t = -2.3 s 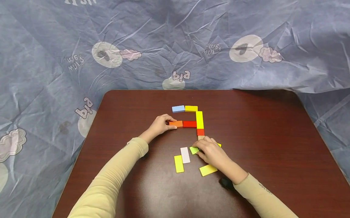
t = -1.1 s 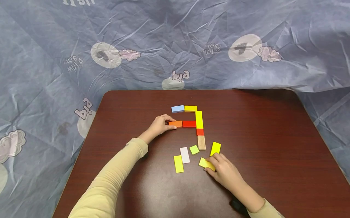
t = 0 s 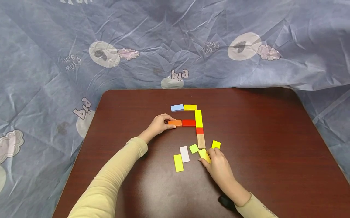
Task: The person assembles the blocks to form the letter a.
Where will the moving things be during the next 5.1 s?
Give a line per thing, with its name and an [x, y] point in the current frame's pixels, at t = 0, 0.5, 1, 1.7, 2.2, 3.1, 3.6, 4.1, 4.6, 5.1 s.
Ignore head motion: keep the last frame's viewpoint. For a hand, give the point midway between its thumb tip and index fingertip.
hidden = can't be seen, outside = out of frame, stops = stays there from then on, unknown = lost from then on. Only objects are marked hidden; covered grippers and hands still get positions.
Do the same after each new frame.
right hand: [208, 158] [219, 151] [218, 147] [187, 157] [184, 154] [187, 151] [187, 152] [186, 148] [204, 132] [204, 132]

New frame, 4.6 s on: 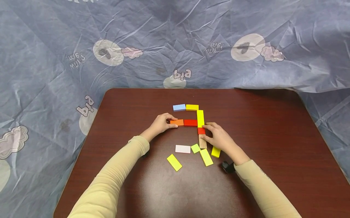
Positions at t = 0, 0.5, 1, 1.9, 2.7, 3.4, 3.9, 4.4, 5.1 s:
yellow rectangular block: [174, 162] [174, 162] [174, 162] [176, 163] [163, 130] [166, 130] stops
left hand: [182, 123] [181, 123] [181, 121] [181, 166] [169, 130] [172, 129] [172, 128] [196, 141] [174, 132]

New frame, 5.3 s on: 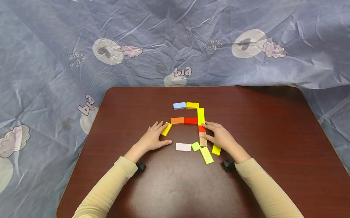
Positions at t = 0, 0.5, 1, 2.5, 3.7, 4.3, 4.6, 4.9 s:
bright yellow rectangular block: [217, 150] [217, 150] [217, 147] [209, 138] [167, 155] stops

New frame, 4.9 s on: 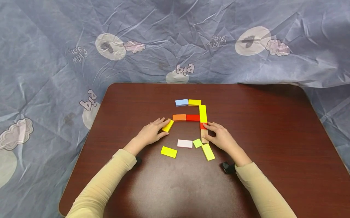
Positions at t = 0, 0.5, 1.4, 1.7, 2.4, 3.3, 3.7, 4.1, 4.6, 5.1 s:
bright yellow rectangular block: [169, 152] [169, 152] [169, 141] [170, 141] stops
left hand: [173, 127] [172, 145] [172, 141] [173, 140] [174, 133] [181, 116] [181, 117] [187, 116] [197, 117] [197, 118]

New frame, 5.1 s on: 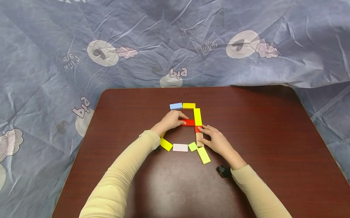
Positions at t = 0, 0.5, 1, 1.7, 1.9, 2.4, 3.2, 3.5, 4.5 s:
left hand: [191, 121] [185, 118] [181, 121] [182, 120] [186, 127] [195, 143] [197, 145] [197, 144] [158, 130]

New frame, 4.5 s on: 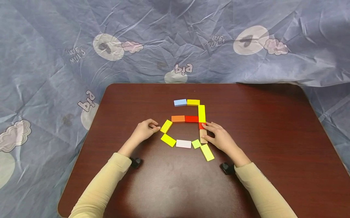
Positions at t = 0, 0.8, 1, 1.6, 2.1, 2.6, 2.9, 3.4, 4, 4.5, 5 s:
left hand: [163, 126] [168, 128] [166, 129] [166, 139] [167, 140] [166, 139] [170, 138] [209, 168] [211, 169] [211, 167] [212, 169]

